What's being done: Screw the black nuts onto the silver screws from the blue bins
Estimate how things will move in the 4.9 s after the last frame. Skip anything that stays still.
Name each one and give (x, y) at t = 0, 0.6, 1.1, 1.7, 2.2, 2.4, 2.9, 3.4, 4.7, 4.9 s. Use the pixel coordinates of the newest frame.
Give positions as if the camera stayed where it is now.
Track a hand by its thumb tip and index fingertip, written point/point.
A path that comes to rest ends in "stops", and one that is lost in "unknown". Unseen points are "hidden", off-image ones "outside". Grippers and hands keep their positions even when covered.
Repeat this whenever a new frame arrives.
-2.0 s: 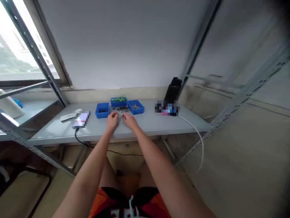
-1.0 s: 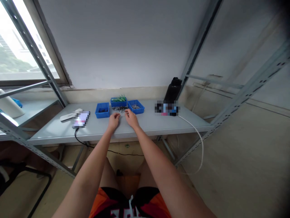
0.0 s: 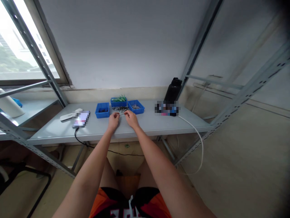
small silver screw: (125, 112) (132, 106) hidden hidden hidden hidden hidden hidden hidden hidden
right hand: (127, 115)/(123, 114) (129, 113)/(131, 105) (130, 113)/(129, 107) (125, 114)/(124, 114) (138, 109)/(137, 111) (140, 110)/(139, 112) (127, 113)/(126, 113) (126, 114)/(124, 113) stops

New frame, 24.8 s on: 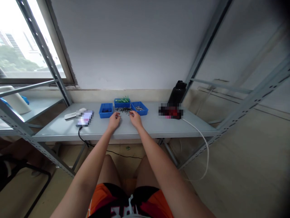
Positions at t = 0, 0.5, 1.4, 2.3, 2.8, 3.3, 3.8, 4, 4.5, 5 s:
small silver screw: hidden hidden hidden (125, 113) (126, 114) (123, 120) (123, 117) (126, 114) (124, 116) (123, 117)
right hand: (131, 115)/(129, 112) (131, 117)/(130, 115) (135, 112)/(133, 111) (126, 116)/(124, 115) (126, 114)/(126, 114) (122, 120)/(122, 121) (123, 118)/(121, 119) (126, 114)/(124, 115) (124, 117)/(122, 118) (123, 118)/(122, 120)

